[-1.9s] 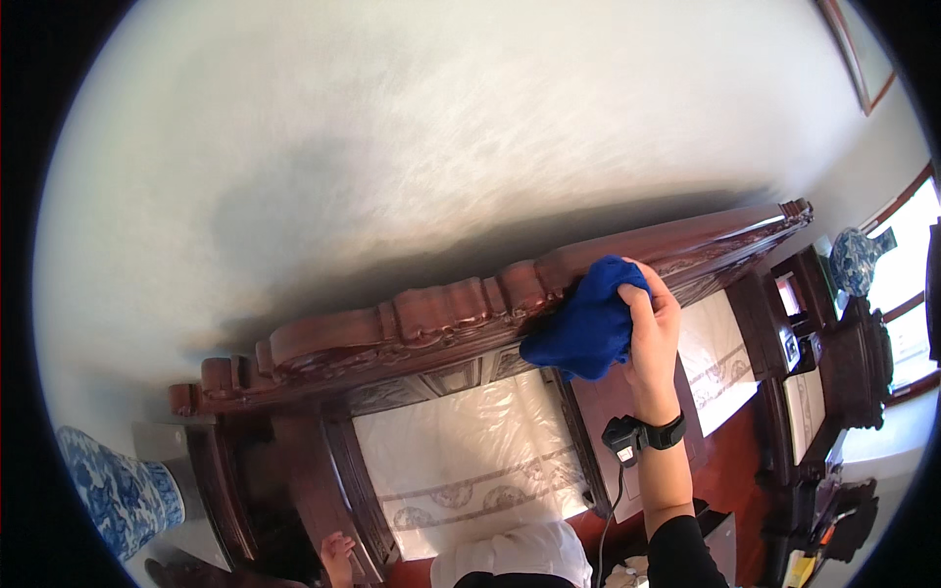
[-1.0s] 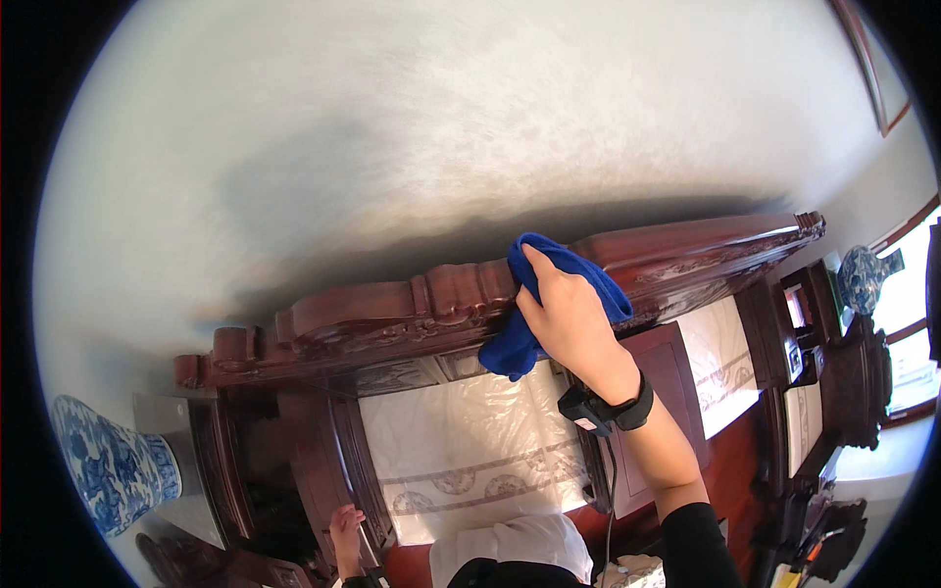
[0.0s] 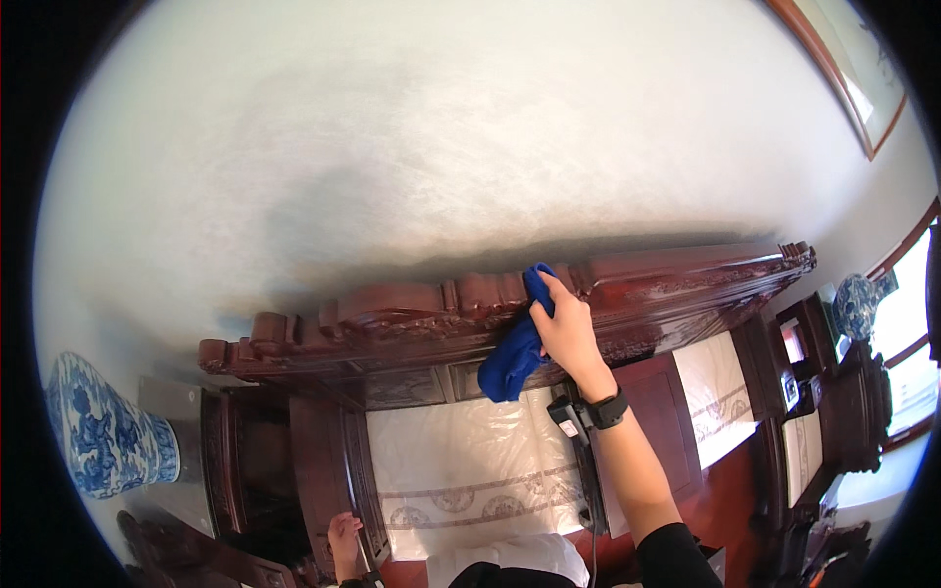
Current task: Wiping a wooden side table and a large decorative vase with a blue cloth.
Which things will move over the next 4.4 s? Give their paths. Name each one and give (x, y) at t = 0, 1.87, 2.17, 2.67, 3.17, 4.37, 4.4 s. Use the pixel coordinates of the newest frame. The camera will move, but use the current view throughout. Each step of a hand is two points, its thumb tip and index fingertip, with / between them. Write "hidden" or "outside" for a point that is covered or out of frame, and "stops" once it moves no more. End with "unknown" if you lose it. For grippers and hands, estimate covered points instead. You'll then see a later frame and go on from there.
blue cloth: (519, 341) (504, 355) (503, 345) (528, 365) (614, 436) (654, 401) (652, 394)
left hand: (347, 514)/(349, 512) (356, 513)/(358, 511) (351, 513)/(353, 510) (275, 498)/(277, 495) (269, 504)/(271, 502) (383, 286)/(372, 267) (387, 284)/(377, 270)
right hand: (539, 304)/(546, 275) (513, 295)/(517, 258) (519, 308)/(523, 270) (565, 337)/(552, 312) (657, 422)/(648, 392) (704, 381)/(707, 342) (693, 371)/(698, 333)

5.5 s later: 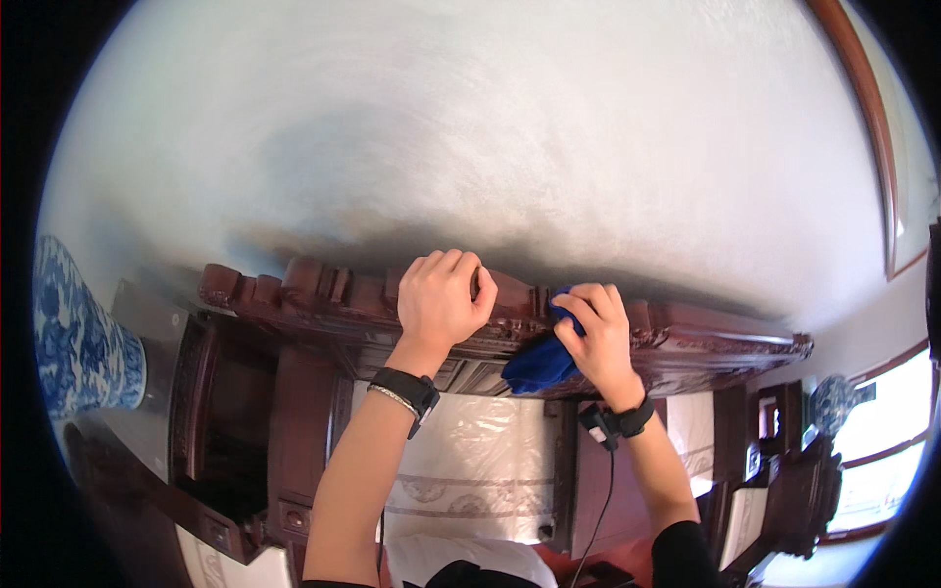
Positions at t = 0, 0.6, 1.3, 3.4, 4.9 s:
blue cloth: (547, 350) (670, 311) (606, 330) (590, 335) (594, 330)
right hand: (571, 312)/(568, 295) (701, 253)/(705, 229) (579, 310)/(565, 299) (563, 301)/(555, 286) (556, 298)/(545, 284)

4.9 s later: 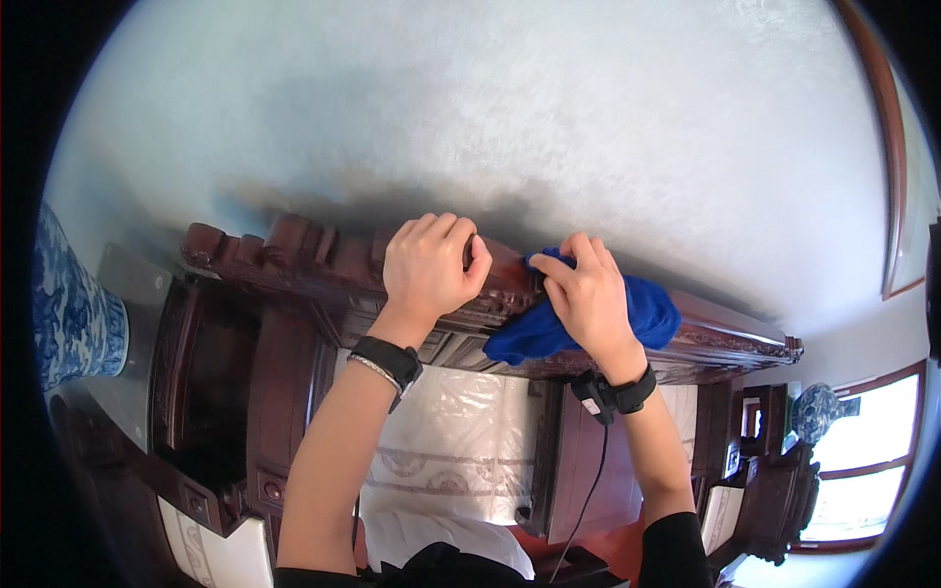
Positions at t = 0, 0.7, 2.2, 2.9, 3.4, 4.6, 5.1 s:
blue cloth: (588, 313) (619, 327) (517, 341) (509, 361) (476, 343) (482, 345) (496, 352)
right hand: (550, 276)/(541, 261) (623, 344)/(629, 320) (522, 338)/(529, 309) (528, 351)/(534, 325) (494, 344)/(504, 308) (504, 336)/(509, 296) (510, 336)/(515, 299)

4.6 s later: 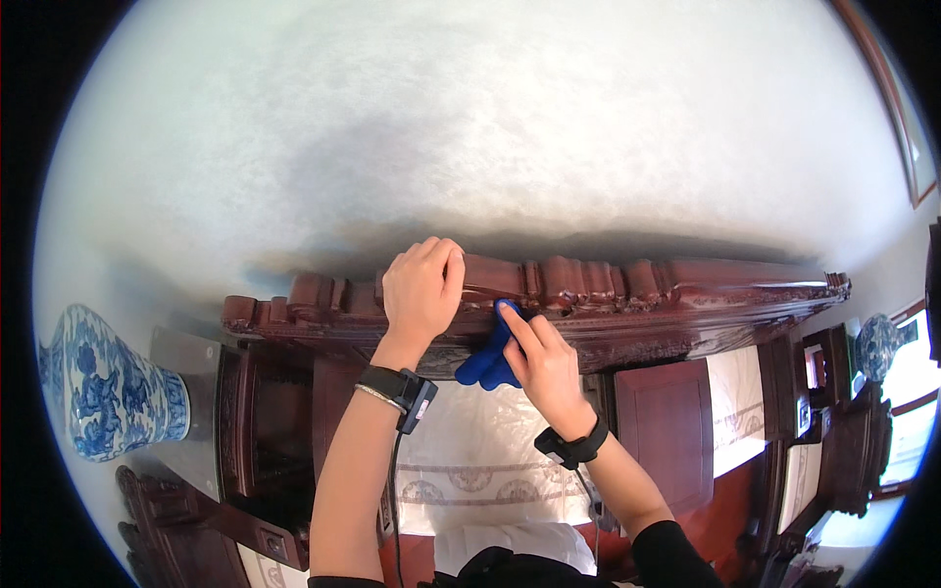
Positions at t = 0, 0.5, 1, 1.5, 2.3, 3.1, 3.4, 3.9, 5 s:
blue cloth: (494, 353) (509, 357) (462, 366) (630, 345) (505, 349) (595, 352) (622, 345) (620, 331) (616, 343)
left hand: (453, 248)/(454, 253) (454, 250)/(452, 256) (454, 249)/(452, 254) (449, 242)/(451, 250) (443, 249)/(448, 259) (445, 249)/(448, 258) (444, 250)/(446, 258) (443, 249)/(446, 256) (433, 244)/(435, 252)
right hand: (516, 340)/(508, 301) (521, 339)/(515, 303) (489, 352)/(479, 316) (639, 326)/(638, 318) (447, 363)/(444, 347) (584, 352)/(584, 348) (645, 337)/(650, 326) (639, 312)/(658, 300) (636, 335)/(653, 311)

